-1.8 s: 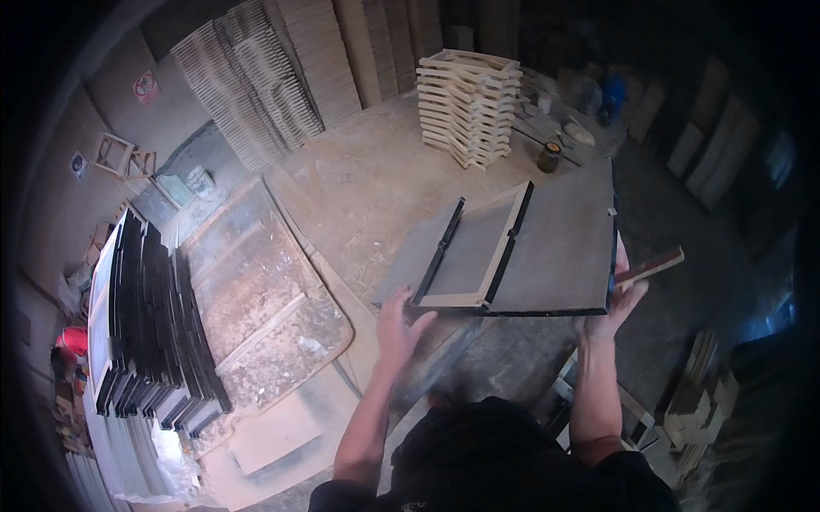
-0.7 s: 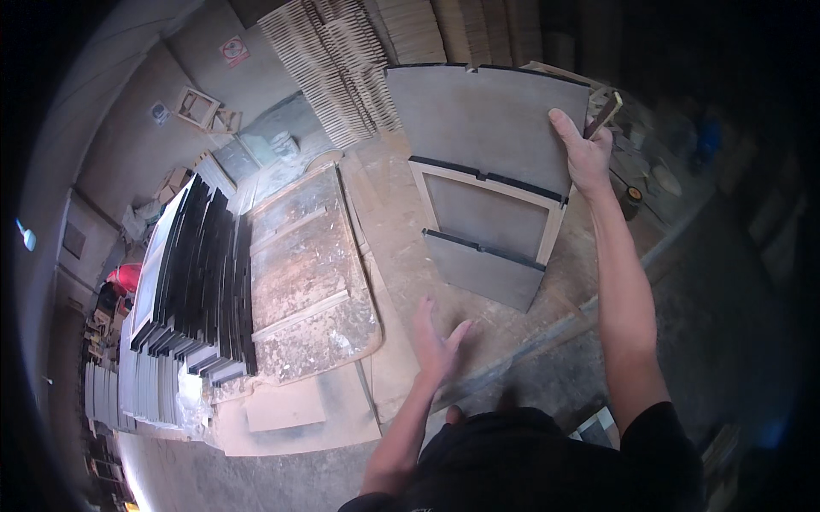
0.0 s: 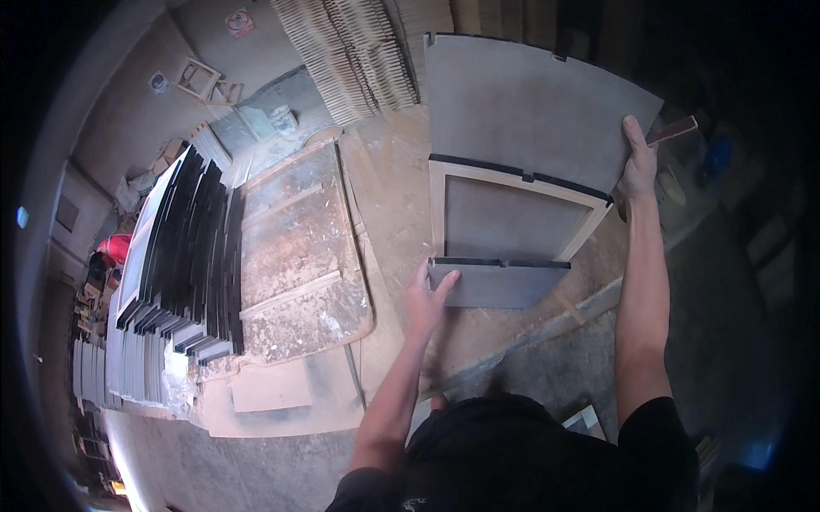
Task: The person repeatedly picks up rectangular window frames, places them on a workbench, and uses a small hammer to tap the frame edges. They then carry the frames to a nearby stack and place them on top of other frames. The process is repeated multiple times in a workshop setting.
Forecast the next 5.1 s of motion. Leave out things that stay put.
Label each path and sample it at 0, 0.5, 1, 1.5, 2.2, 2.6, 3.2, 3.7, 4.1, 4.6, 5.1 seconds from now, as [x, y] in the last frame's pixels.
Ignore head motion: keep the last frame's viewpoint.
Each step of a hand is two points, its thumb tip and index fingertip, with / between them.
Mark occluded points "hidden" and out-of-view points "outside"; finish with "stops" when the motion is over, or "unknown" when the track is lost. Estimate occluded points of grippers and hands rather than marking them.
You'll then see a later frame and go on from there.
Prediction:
grey hinged folding panel with wooden frame: [523, 182] [507, 176] [493, 175] [501, 175] [488, 187] [489, 183] [496, 180] [529, 188] [552, 220] [570, 227] [536, 235]
flat reddish sanding stick: [671, 131] [647, 122] [601, 141] [596, 140] [646, 194] [637, 199] [619, 200] [647, 194] [693, 214] [698, 225] [700, 280]
left hand: [455, 273]/[434, 257] [452, 275]/[414, 257] [538, 299]/[493, 256] [476, 286]/[461, 266] [389, 274]/[381, 268] [387, 273]/[382, 269] [358, 252]/[347, 255] [504, 315]/[483, 280] [484, 302]/[438, 255] [490, 277]/[467, 261] [454, 276]/[434, 265]
right hand: [626, 117]/[619, 106] [592, 112]/[592, 104] [544, 134]/[546, 134] [544, 133]/[548, 135] [584, 166]/[589, 146] [577, 169]/[582, 154] [572, 171]/[578, 163] [590, 178]/[595, 158] [655, 208]/[649, 180] [665, 211]/[662, 188] [688, 259]/[662, 268]

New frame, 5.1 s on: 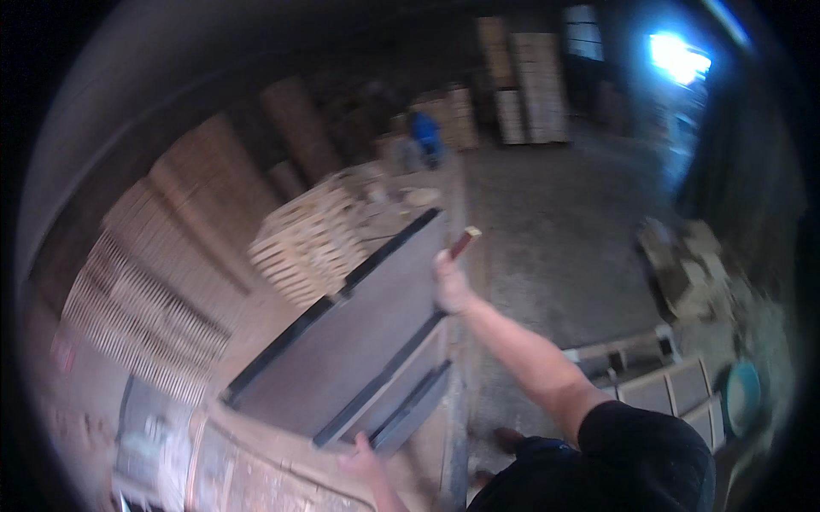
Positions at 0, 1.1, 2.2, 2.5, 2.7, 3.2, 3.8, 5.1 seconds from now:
grey hinged folding panel with wooden frame: [359, 358] [554, 365] [660, 366] [660, 406] [671, 411] [639, 389] [655, 398] [640, 396]
flat reddish sanding stick: [461, 244] [628, 431] [681, 395] [685, 404] [663, 438] [609, 499] outside outside
left hand: [358, 430]/[343, 438] [516, 407]/[492, 396] [624, 345]/[606, 323] [630, 397]/[627, 378] [630, 411]/[618, 400] [620, 373]/[610, 369] [647, 380]/[640, 378] [578, 422]/[567, 407]
right hand: [437, 251]/[437, 274] [624, 439]/[630, 415] [687, 409]/[698, 403] [701, 413]/[705, 403] [702, 404]/[708, 389] [611, 504]/[612, 507] outside outside

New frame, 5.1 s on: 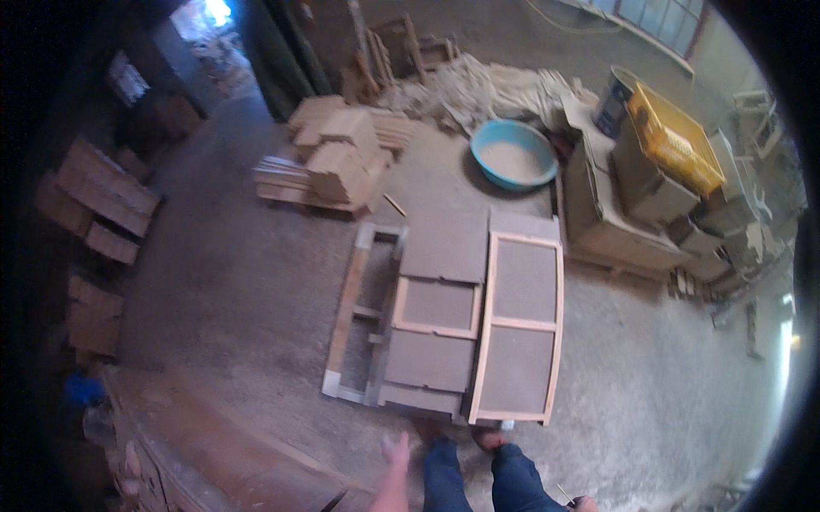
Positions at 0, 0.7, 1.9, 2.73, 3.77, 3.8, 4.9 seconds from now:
flat reddish sanding stick: [565, 493] hidden outside outside outside outside hidden
left hand: [407, 429]/[385, 429] [449, 490]/[436, 489] outside unknown
right hand: [563, 503]/[573, 494] [527, 411]/[528, 407] outside outside/[468, 509] [496, 509]/[496, 503] outside/[497, 506] unknown

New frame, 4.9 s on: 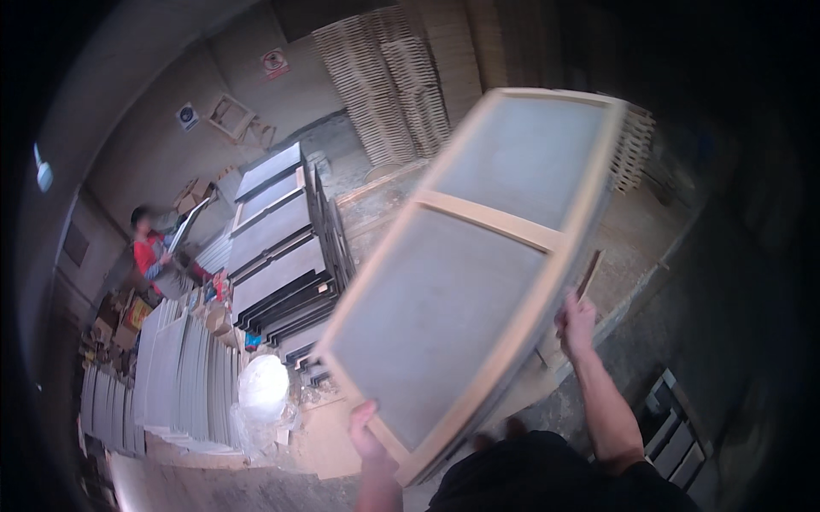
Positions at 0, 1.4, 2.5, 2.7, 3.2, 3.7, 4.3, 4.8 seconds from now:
grey hinged folding panel with wooden frame: [480, 243] [607, 185] [636, 196] [630, 193] [618, 203] [630, 189] [639, 227] [648, 222]
flat reddish sanding stick: [588, 275] [692, 154] [718, 207] [728, 212] [716, 208] [706, 210] [736, 256] [721, 216]
left hand: [368, 404]/[381, 386] [527, 352]/[556, 330] [618, 289]/[599, 262] [564, 288]/[555, 289] [516, 321]/[510, 323] [614, 315]/[607, 288] [584, 279]/[553, 241] [577, 284]/[556, 265]
right hand: [568, 301]/[558, 303] [672, 159]/[662, 148] [677, 192]/[683, 179] [686, 195]/[693, 181] [675, 191]/[680, 182] [666, 196]/[672, 181] [689, 245]/[693, 231] [685, 194]/[696, 187]

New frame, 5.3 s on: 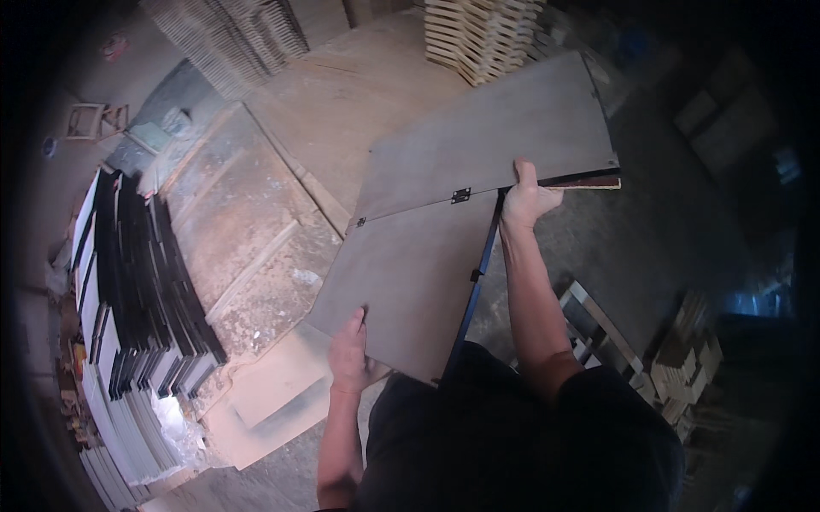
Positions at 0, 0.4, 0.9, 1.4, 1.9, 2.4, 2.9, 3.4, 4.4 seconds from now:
grey hinged folding panel with wooden frame: [455, 205] [467, 221] [466, 223] [454, 149] [334, 204] [321, 199] [334, 200] [483, 122] [483, 193]
flat reddish sanding stick: [580, 183] [588, 195] [591, 195] [605, 150] [582, 124] [517, 79] [566, 115] [675, 225] [488, 328]
left hand: [371, 337]/[365, 321] [407, 340]/[418, 322] [405, 343]/[420, 320] [346, 346]/[327, 326] [320, 309]/[277, 290] [303, 277]/[294, 270] [290, 275]/[284, 271] [381, 105]/[345, 83] [419, 232]/[403, 217]
right hand: [521, 157]/[540, 149] [539, 169]/[553, 164] [539, 166]/[550, 165] [529, 119]/[538, 110] [459, 162]/[440, 110] [424, 121]/[405, 96] [458, 136]/[446, 96] [605, 167]/[619, 135] [417, 292]/[478, 244]

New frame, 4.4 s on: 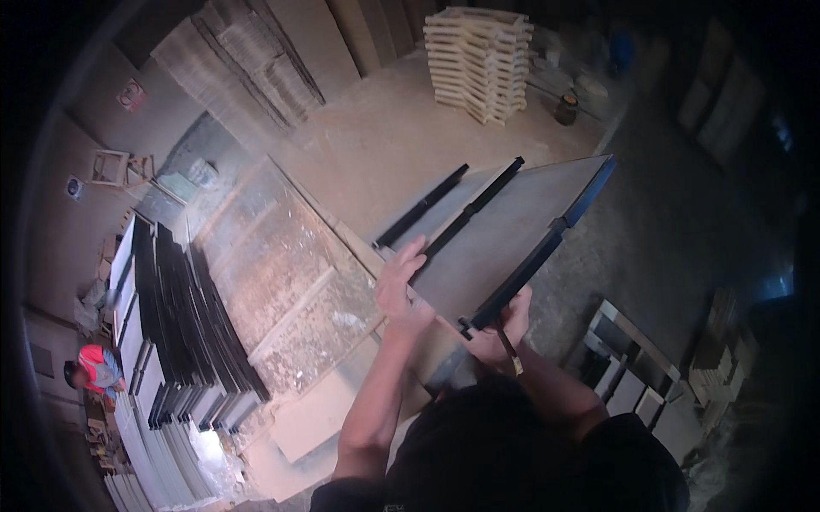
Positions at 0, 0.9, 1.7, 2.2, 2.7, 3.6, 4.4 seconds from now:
grey hinged folding panel with wooden frame: [493, 230] [495, 291] [491, 298] [509, 289] [518, 278] [545, 285] [513, 296]
flat reddish sanding stick: [509, 348] [488, 391] [559, 395] [564, 325] [565, 321] [598, 313] [590, 334]
left hand: [442, 270]/[427, 259] [481, 349]/[494, 336] [476, 345]/[481, 334] [483, 340]/[485, 329] [491, 342]/[491, 326] [535, 350]/[538, 328] [412, 281]/[402, 272]
right hand: [445, 323]/[493, 276] [475, 403]/[487, 412] [519, 401]/[510, 395] [569, 356]/[575, 334] [572, 350]/[579, 326] [575, 341]/[575, 322] [563, 351]/[569, 354]

